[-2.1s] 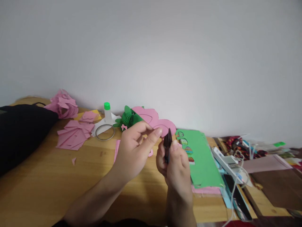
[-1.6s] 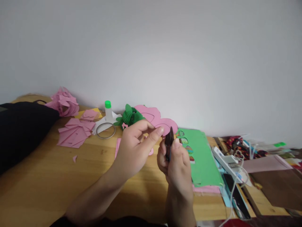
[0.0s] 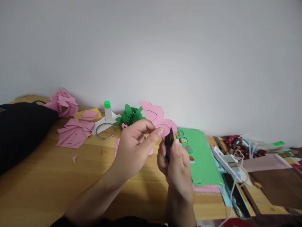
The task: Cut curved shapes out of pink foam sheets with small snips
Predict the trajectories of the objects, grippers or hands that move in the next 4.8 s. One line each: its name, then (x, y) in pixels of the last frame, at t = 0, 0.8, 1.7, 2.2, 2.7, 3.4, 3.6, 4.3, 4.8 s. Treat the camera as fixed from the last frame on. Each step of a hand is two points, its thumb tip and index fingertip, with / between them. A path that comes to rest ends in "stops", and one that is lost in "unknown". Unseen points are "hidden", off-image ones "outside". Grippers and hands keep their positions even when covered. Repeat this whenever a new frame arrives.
pink foam sheet with curved outlines: (158, 119) (161, 117) (163, 119) (163, 118) (163, 118) (164, 119) stops

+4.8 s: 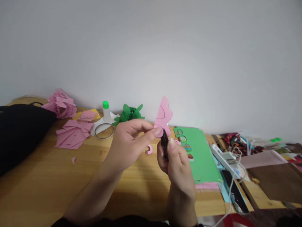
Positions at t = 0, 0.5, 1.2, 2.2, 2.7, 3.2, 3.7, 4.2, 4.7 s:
pink foam sheet with curved outlines: (164, 117) (164, 117) (164, 117) (163, 121) (162, 124) (162, 126) (164, 128) (165, 129) (167, 131)
left hand: (160, 130)/(158, 136) (161, 130)/(159, 135) (160, 130)/(159, 135) (157, 133)/(157, 139) (156, 136)/(153, 144) (155, 137)/(152, 146) (156, 139)/(152, 149) stops
right hand: (167, 138)/(160, 158) (168, 139)/(160, 158) (166, 140)/(159, 159) (165, 140)/(161, 160) (165, 142)/(161, 164) stops

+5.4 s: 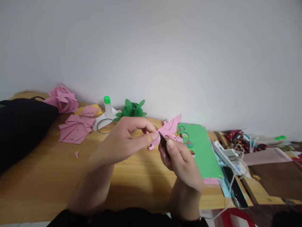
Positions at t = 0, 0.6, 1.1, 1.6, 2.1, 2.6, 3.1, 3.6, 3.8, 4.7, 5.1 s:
small black snips: (164, 143) (163, 143) (163, 145) (163, 145) (163, 142) (165, 144) (210, 157) (222, 181) (217, 183) (165, 184) (135, 153)
pink foam sheet with curved outlines: (169, 127) (170, 131) (170, 134) (170, 134) (171, 133) (172, 133) (194, 141) (216, 167) (211, 171) (154, 179) (112, 152)
small pink foam half-oval: hidden hidden hidden hidden (155, 142) (158, 143) (184, 154) (171, 139) hidden hidden hidden
left hand: (158, 135)/(154, 148) (154, 136)/(154, 148) (154, 138)/(153, 147) (155, 138)/(153, 148) (156, 137)/(154, 150) (160, 139)/(160, 150) (187, 153)/(184, 157) (179, 139)/(176, 134) (180, 142)/(177, 137) (157, 165)/(152, 164) (104, 141)/(99, 146)
right hand: (165, 141)/(164, 161) (165, 142)/(164, 160) (164, 142)/(167, 163) (164, 141)/(168, 163) (164, 140)/(166, 160) (168, 142)/(165, 160) (206, 157)/(190, 155) (213, 172)/(210, 173) (208, 175)/(206, 177) (155, 189)/(159, 191) (123, 160)/(129, 165)

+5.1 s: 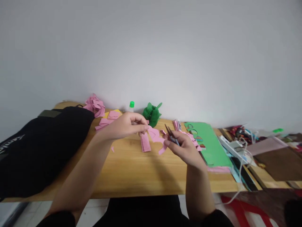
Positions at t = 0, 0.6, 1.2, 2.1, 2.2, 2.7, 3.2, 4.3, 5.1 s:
small black snips: (172, 136) (220, 146) (197, 144) (197, 128) (198, 126) (197, 125) (197, 125) stops
pink foam sheet with curved outlines: (156, 136) (180, 138) (208, 115) (200, 111) (201, 112) (201, 113) (200, 112) (200, 115) (200, 115)
left hand: (151, 128)/(149, 132) (160, 131)/(160, 136) (189, 119)/(183, 127) (183, 117)/(183, 124) (184, 117)/(184, 125) (182, 118)/(183, 125) (183, 118)/(183, 124) (183, 115)/(182, 122) (184, 113)/(183, 119)
right hand: (165, 141)/(168, 146) (213, 146)/(200, 153) (201, 150)/(185, 149) (202, 125)/(186, 132) (201, 125)/(187, 133) (200, 123)/(190, 135) (198, 122)/(190, 135) (196, 123)/(187, 137) (199, 123)/(189, 139)

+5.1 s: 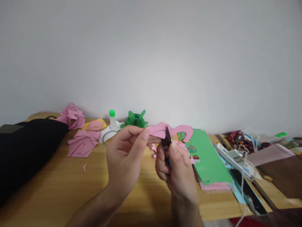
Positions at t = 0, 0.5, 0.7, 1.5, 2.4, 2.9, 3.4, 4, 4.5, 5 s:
small black snips: (167, 144) (166, 144) (166, 144) (167, 144) (167, 150) (168, 148) stops
pink foam sheet with curved outlines: (169, 131) (167, 131) (167, 132) (164, 129) (155, 128) (158, 133) (157, 133) (157, 132) (159, 132) (160, 131)
left hand: (148, 129)/(148, 137) (147, 127)/(147, 134) (146, 127)/(145, 132) (158, 135)/(158, 140) (151, 132)/(149, 142) (156, 140)/(157, 148) (156, 139)/(154, 149) stops
right hand: (170, 140)/(161, 160) (168, 140)/(161, 162) (168, 141)/(161, 162) (168, 140)/(161, 160) (169, 145)/(161, 166) (171, 142)/(161, 163) (171, 140)/(164, 165) (170, 142)/(162, 165) stops

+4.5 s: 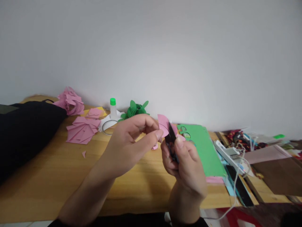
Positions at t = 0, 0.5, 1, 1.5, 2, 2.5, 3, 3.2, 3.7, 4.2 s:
small black snips: (171, 140) (170, 140) (168, 141) (167, 141) (166, 140) (165, 141) (164, 145) stops
pink foam sheet with curved outlines: (165, 124) (167, 123) (164, 122) (164, 123) (164, 123) (161, 126) (160, 130) (159, 131) (158, 134) (160, 135)
left hand: (161, 131)/(158, 139) (159, 131)/(159, 139) (159, 128)/(158, 137) (158, 129)/(158, 136) (158, 128)/(158, 137) (155, 131)/(154, 142) (155, 135)/(152, 149) (155, 137)/(150, 149) (151, 139)/(145, 149) (154, 140)/(150, 149)
right hand: (176, 135)/(165, 159) (175, 136)/(166, 159) (171, 138)/(165, 160) (170, 138)/(165, 161) (168, 137)/(165, 160) (166, 138)/(165, 160) (166, 141)/(169, 166) (165, 143)/(169, 166) (163, 144)/(169, 167) (166, 143)/(172, 165)

